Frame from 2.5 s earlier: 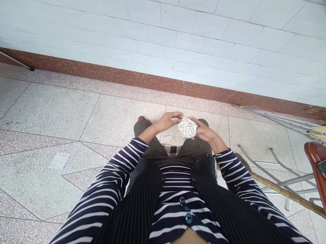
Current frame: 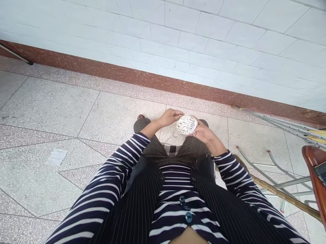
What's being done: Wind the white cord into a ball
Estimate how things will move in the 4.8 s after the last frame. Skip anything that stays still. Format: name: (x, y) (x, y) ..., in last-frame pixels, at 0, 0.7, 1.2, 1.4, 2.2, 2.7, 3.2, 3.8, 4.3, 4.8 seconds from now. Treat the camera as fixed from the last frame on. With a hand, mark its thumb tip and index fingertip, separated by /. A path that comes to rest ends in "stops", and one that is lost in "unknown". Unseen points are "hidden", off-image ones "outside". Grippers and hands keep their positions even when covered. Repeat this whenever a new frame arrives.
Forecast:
ball of white cord: (186, 125) (191, 116) (190, 117) (201, 109) (226, 95) (219, 94) (204, 95) (184, 123) (193, 112) (195, 105)
left hand: (185, 118)/(184, 120) (186, 120)/(181, 125) (184, 116)/(184, 118) (182, 118)/(181, 121) (174, 120)/(173, 120) (170, 117)/(172, 114) (192, 117)/(188, 124) (185, 112)/(181, 118) (180, 111)/(180, 116) (187, 120)/(184, 125)
right hand: (192, 129)/(188, 117) (189, 121)/(193, 111) (195, 120)/(192, 109) (204, 114)/(200, 103) (237, 98)/(226, 88) (224, 97)/(221, 82) (203, 101)/(208, 87) (186, 126)/(184, 117) (198, 117)/(196, 104) (194, 114)/(201, 100)

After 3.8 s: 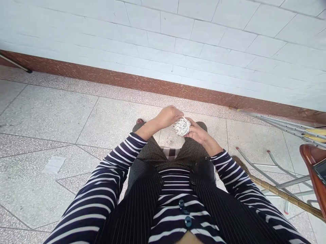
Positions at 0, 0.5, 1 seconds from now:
ball of white cord: (182, 127) (191, 115) (193, 109)
left hand: (182, 116)/(179, 122) (178, 115)/(178, 120) (185, 123)/(182, 129)
right hand: (185, 130)/(183, 120) (196, 121)/(193, 108) (191, 118)/(198, 104)

